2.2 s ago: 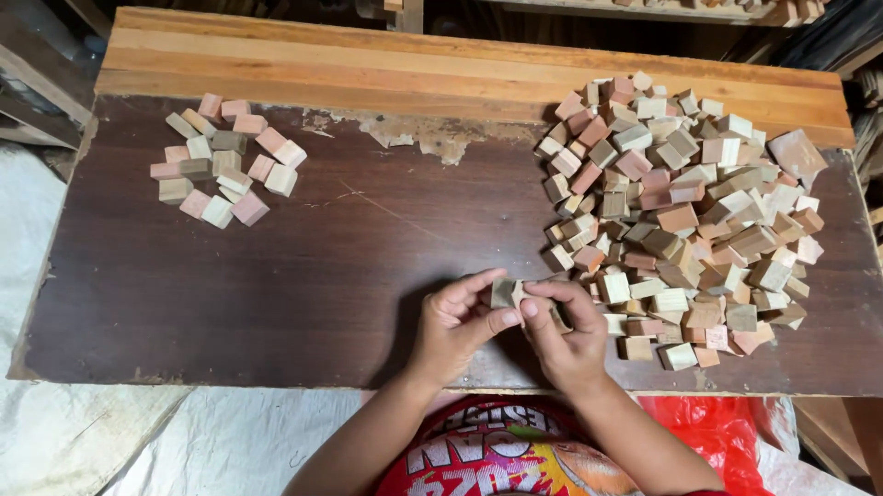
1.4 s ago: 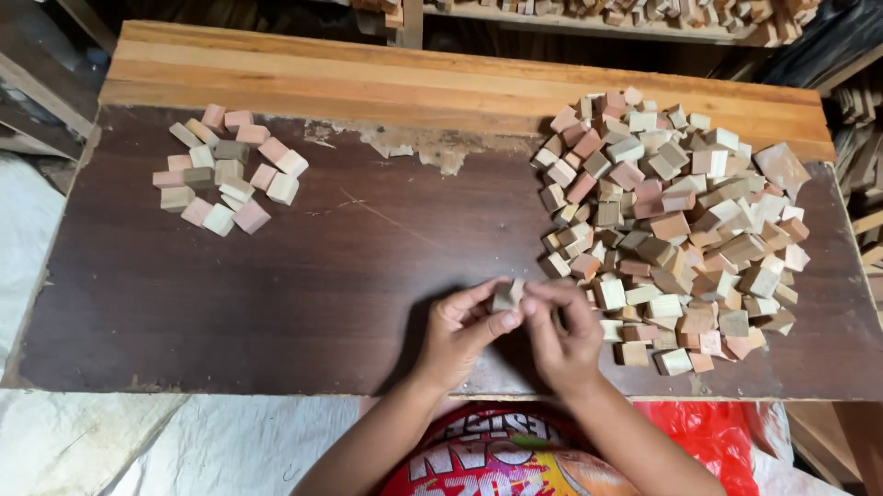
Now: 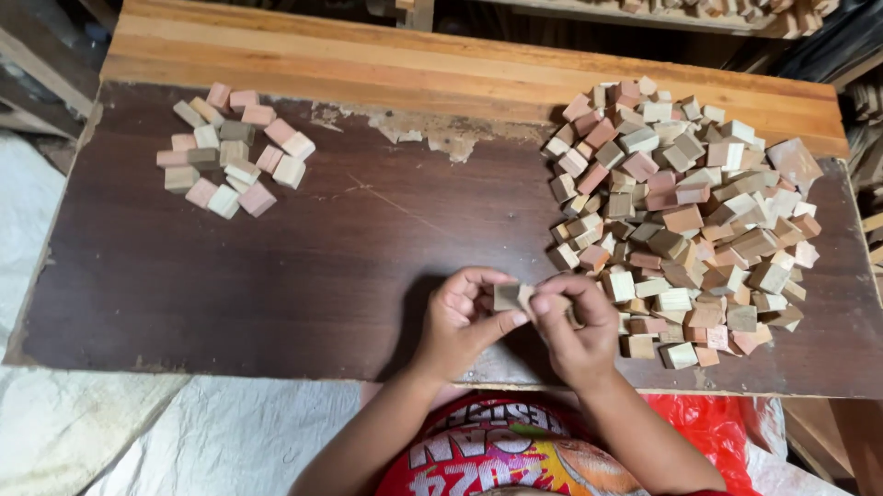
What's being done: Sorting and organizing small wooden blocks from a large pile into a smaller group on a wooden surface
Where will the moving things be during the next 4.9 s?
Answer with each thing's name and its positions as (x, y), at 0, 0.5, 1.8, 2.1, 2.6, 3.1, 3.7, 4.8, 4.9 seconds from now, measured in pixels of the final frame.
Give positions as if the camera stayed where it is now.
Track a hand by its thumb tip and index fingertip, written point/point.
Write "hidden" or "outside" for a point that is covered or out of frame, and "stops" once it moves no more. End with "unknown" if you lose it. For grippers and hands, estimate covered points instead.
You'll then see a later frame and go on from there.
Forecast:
folded piece of sandpaper: (527, 298) (524, 296) (514, 297) (514, 300) (544, 273) (519, 293) (506, 300) (531, 293) (523, 299)
left hand: (525, 317)/(506, 276) (527, 324)/(516, 291) (523, 321)/(507, 274) (523, 321)/(499, 277) (514, 308)/(505, 275) (516, 308)/(510, 275) (514, 314)/(504, 284) (516, 314)/(509, 289) (514, 314)/(507, 292)
right hand: (533, 298)/(539, 289) (530, 286)/(532, 277) (521, 290)/(519, 286) (522, 293)/(522, 296) (560, 267)/(555, 261) (525, 294)/(524, 292) (515, 296)/(513, 289) (546, 284)/(543, 288) (529, 285)/(530, 289)

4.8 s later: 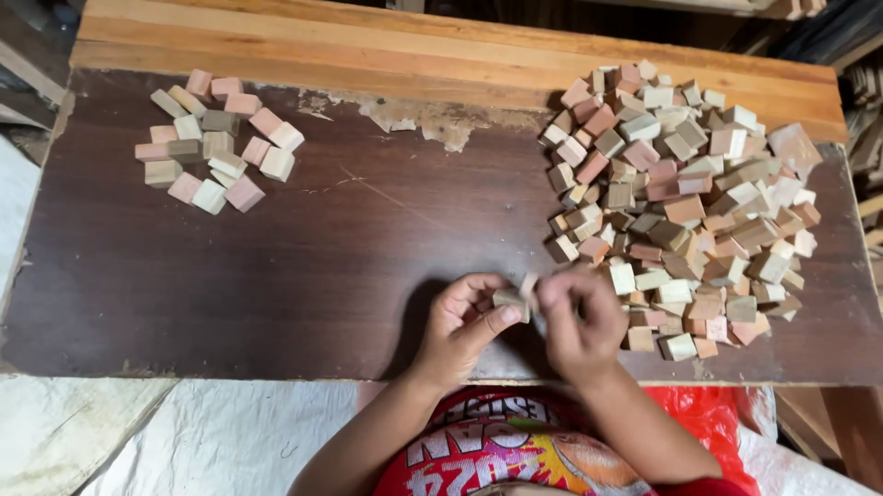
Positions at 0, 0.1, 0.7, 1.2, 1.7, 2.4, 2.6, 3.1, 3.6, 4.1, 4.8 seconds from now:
olive-brown wooden block: (510, 303) (507, 303) (506, 298) (497, 289) (495, 294) (510, 296) (499, 299) (502, 298) (505, 282) (501, 290) (491, 292)
folded piece of sandpaper: (530, 289) (522, 296) (524, 293) (534, 269) (543, 280) (545, 281) (529, 301) (513, 292) (503, 296) (547, 265) (505, 292)
left hand: (514, 310)/(507, 285) (512, 311)/(505, 287) (511, 310)/(501, 287) (487, 292)/(487, 273) (505, 296)/(512, 269) (508, 303)/(507, 284) (513, 311)/(498, 283) (510, 310)/(508, 277) (495, 300)/(496, 269) (488, 295)/(497, 266) (508, 307)/(502, 279)
right hand: (544, 281)/(542, 284) (527, 281)/(529, 285) (532, 284)/(530, 281) (549, 263)/(547, 261) (546, 274)/(551, 265) (559, 269)/(555, 270) (544, 282)/(535, 276) (512, 289)/(518, 284) (505, 299)/(506, 296) (562, 263)/(563, 258) (513, 294)/(514, 293)

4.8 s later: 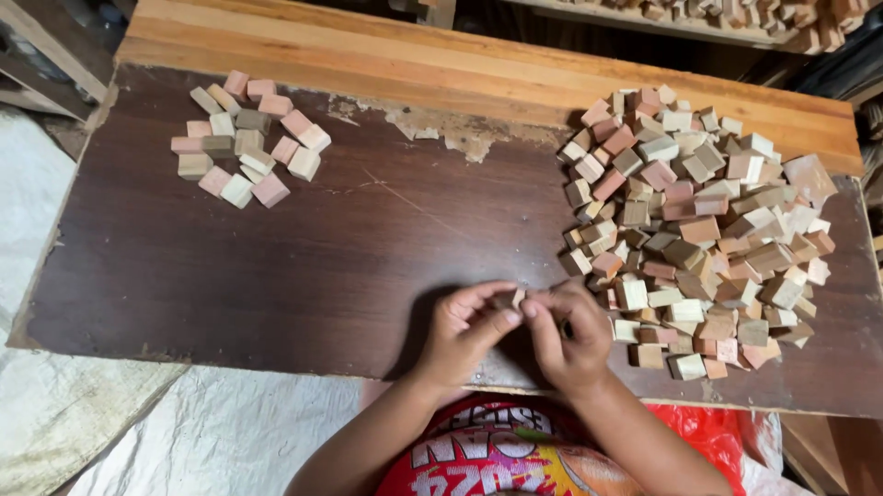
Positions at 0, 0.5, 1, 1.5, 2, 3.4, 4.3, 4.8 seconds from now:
olive-brown wooden block: (506, 299) (506, 304) (426, 250) (290, 186) stops
peach wooden block: (589, 168) (589, 168) (589, 168) (589, 168) hidden (540, 311) (524, 309) (516, 313)
folded piece of sandpaper: (520, 299) (537, 276) (467, 257) (520, 220) (574, 182) (570, 296) (538, 302) (536, 318)
left hand: (522, 315)/(517, 287) (515, 321)/(485, 295) (424, 265)/(409, 243) (277, 227)/(239, 199) (490, 226)/(495, 195) (546, 327)/(544, 295) (522, 312)/(527, 289) (516, 314)/(528, 294)
right hand: (528, 302)/(529, 301) (549, 267)/(548, 269) (437, 271)/(438, 250) (297, 189)/(318, 186) (584, 187)/(588, 179) (567, 293)/(573, 282) (547, 286)/(545, 287) (541, 310)/(544, 305)

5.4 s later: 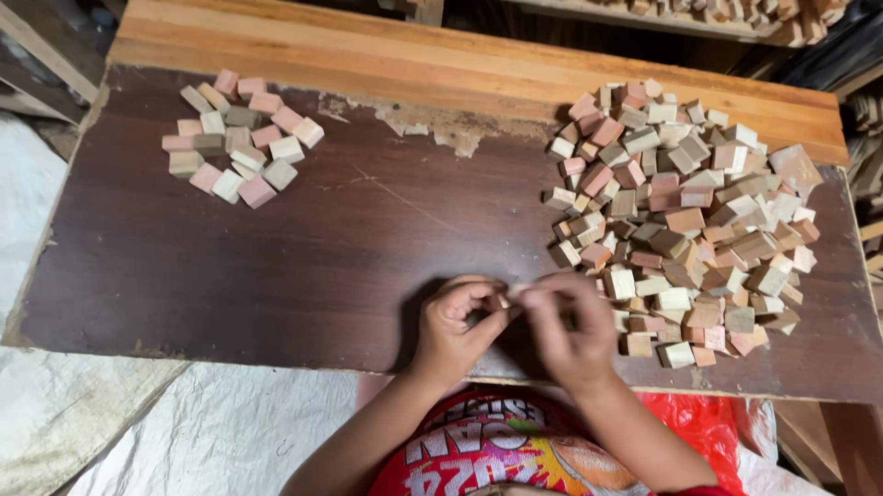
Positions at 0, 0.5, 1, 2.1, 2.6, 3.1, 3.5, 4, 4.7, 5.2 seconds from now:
folded piece of sandpaper: (517, 293) (534, 267) (512, 286) (529, 270) (509, 306) (538, 288) (518, 312) (525, 299) (544, 292) (522, 314)
left hand: (511, 308)/(503, 288) (509, 313)/(501, 298) (496, 302)/(499, 302) (518, 321)/(515, 307) (513, 325)/(507, 305) (513, 328)/(505, 307) (511, 321)/(504, 298) (498, 308)/(504, 291) (503, 306)/(521, 295) (517, 328)/(515, 289)
right hand: (521, 289)/(527, 283) (545, 264)/(544, 265) (514, 275)/(515, 279) (539, 260)/(543, 260) (511, 293)/(515, 295) (555, 268)/(550, 276) (531, 298)/(530, 304) (538, 283)/(532, 286) (561, 271)/(550, 286) (534, 300)/(534, 301)

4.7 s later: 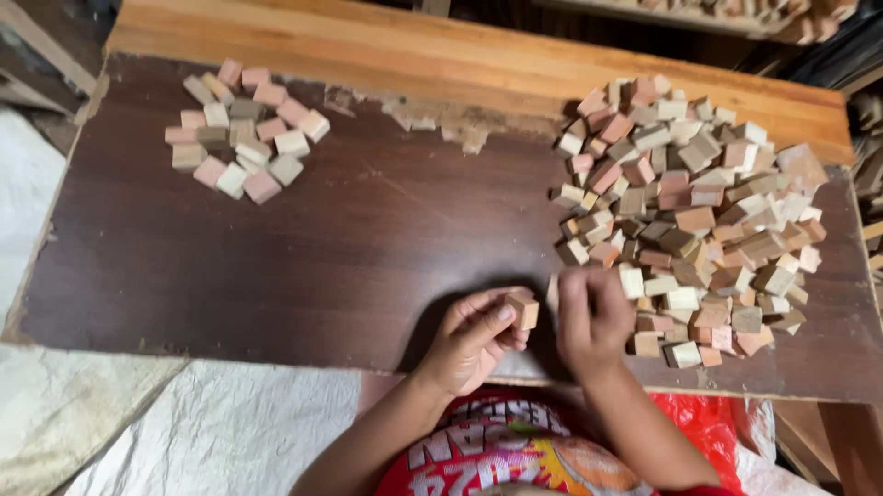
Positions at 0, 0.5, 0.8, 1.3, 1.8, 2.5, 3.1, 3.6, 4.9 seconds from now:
peach wooden block: (521, 310) (516, 307) (507, 314) (513, 302) (520, 314) (504, 297) (501, 280) (501, 292) (499, 295)
folded piece of sandpaper: (553, 292) (531, 314) (520, 313) (527, 303) (531, 279) (518, 282) (503, 300) (520, 286) (509, 267)
left hand: (512, 307)/(529, 295) (526, 329)/(523, 289) (532, 332)/(525, 305) (511, 311)/(511, 285) (518, 322)/(517, 290) (505, 298)/(508, 265) (489, 288)/(497, 262) (505, 297)/(510, 270) (506, 306)/(496, 288)
right hand: (571, 271)/(560, 286) (544, 300)/(543, 301) (528, 303)/(535, 302) (546, 287)/(543, 278) (544, 269)/(545, 271) (524, 294)/(524, 278) (504, 302)/(503, 295) (528, 294)/(528, 280) (525, 275)/(514, 265)

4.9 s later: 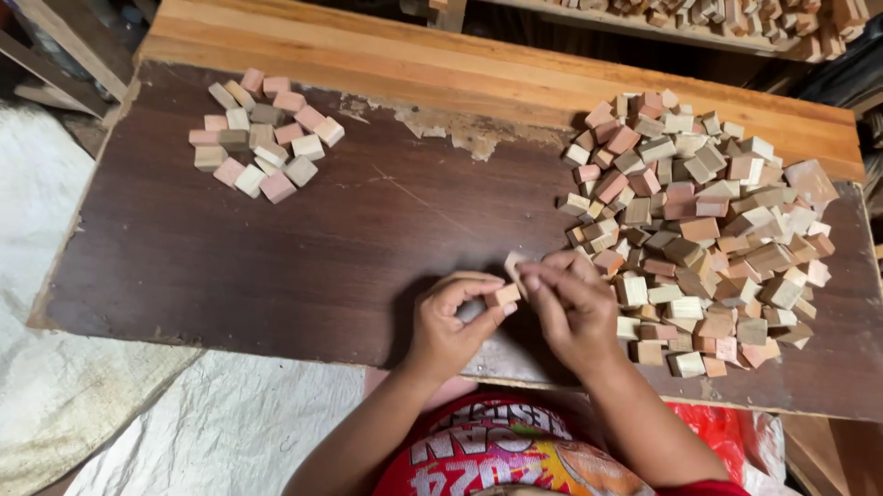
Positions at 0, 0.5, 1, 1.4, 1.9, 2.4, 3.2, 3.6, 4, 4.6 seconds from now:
peach wooden block: (504, 295) (491, 298) (312, 203) (287, 189) (310, 191) stops
tan wooden block: (573, 204) (573, 204) (573, 204) (573, 204) (573, 204) (593, 241) (534, 294) (542, 305) (521, 284) (527, 298)
folded piece of sandpaper: (515, 267) (498, 283) (381, 222) (317, 187) (490, 259) (632, 300) (551, 300) (557, 285) (543, 298) (554, 298)
left hand: (510, 306)/(501, 287) (501, 306)/(486, 287) (313, 208)/(302, 196) (286, 196)/(273, 187) (463, 202)/(465, 180) (593, 256)/(604, 225) (540, 301)/(545, 280) (553, 304)/(553, 289) (524, 287)/(525, 268) (531, 300)/(535, 279)
right hand: (529, 276)/(520, 266) (512, 290)/(502, 280) (386, 221)/(376, 215) (320, 189)/(313, 183) (485, 288)/(487, 247) (650, 296)/(658, 282) (560, 291)/(563, 298) (570, 277)/(574, 283) (549, 278)/(551, 287) (560, 287)/(561, 300)

